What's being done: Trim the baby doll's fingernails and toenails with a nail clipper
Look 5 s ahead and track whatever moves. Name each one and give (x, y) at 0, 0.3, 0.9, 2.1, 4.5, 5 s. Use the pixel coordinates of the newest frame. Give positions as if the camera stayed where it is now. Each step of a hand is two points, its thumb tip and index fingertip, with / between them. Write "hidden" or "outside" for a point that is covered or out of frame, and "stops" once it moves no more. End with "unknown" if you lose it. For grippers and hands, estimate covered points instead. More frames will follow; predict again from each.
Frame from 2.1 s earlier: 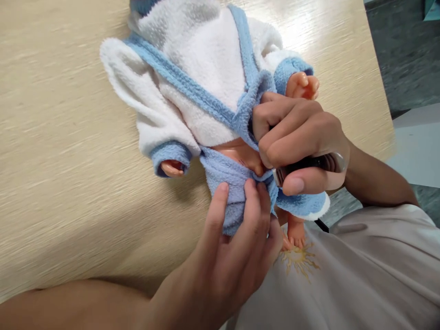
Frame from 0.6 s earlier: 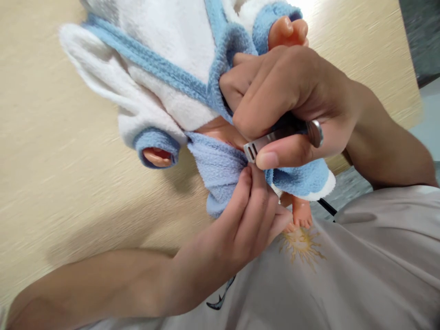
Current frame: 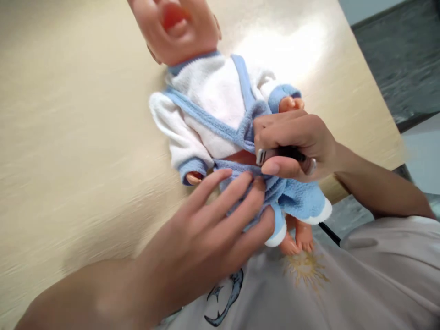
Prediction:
baby doll in blue overalls: (237, 151) (235, 144) (234, 159) (230, 148) hidden (179, 81)
metal nail clipper: (283, 156) (318, 127) (291, 126) (272, 150) hidden (265, 170)
left hand: (255, 226)/(265, 208) (242, 218)/(256, 175) (199, 151)/(201, 144) (201, 155)/(205, 145) unknown
right hand: (259, 163)/(275, 170) (292, 128)/(280, 148) (268, 131)/(269, 148) (246, 160)/(260, 159) unknown

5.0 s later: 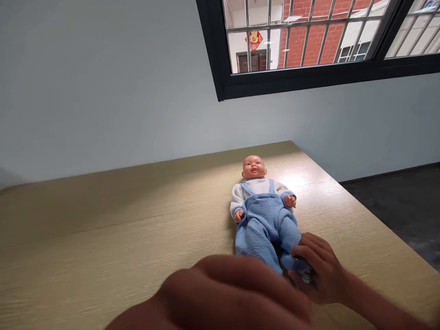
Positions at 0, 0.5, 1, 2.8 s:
baby doll in blue overalls: (265, 211) (269, 215) (262, 201) (272, 239)
metal nail clipper: (302, 270) (308, 270) (291, 295) (302, 289)
right hand: (294, 266)/(292, 258) (299, 269)/(293, 253) (281, 304)/(285, 288) (287, 314)/(290, 292)

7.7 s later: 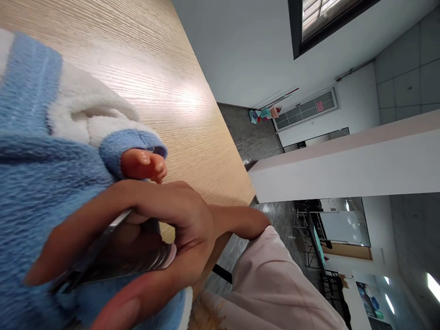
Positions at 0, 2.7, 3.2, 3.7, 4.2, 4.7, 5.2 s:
baby doll in blue overalls: (48, 174) (48, 174) (48, 174) outside (38, 110) (9, 47) (68, 35)
metal nail clipper: hidden hidden (116, 318) (120, 313) hidden hidden outside

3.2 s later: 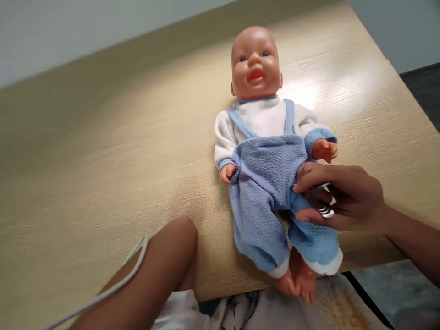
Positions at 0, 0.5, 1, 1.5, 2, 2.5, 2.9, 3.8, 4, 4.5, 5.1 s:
baby doll in blue overalls: (272, 165) (263, 172) (267, 125) (259, 99) (266, 88) (264, 84) (263, 87) (261, 83) (263, 89) (260, 83) (260, 81)
metal nail clipper: (319, 202) (322, 199) (315, 211) (282, 209) stops
right hand: (298, 218)/(298, 196) (301, 216)/(300, 190) (304, 218)/(308, 216) (281, 221)/(279, 206) (279, 211)/(282, 214) (277, 213)/(279, 210) (277, 215)/(281, 206) (279, 208)/(281, 211) (279, 206)/(282, 211) (283, 217)/(277, 216) (281, 214)/(277, 214)

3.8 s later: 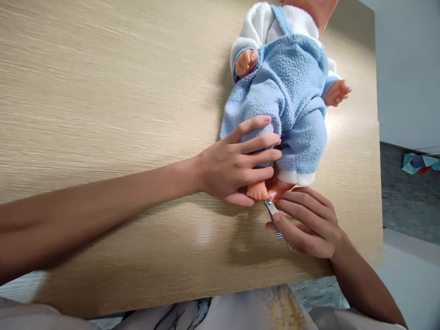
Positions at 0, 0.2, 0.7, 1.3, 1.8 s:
metal nail clipper: (276, 218) (274, 222) (271, 218) (272, 219) (266, 222)
right hand: (270, 219)/(275, 225) (270, 217)/(275, 225) (268, 230)/(267, 228) (268, 226)/(267, 226) (266, 229)/(262, 224)

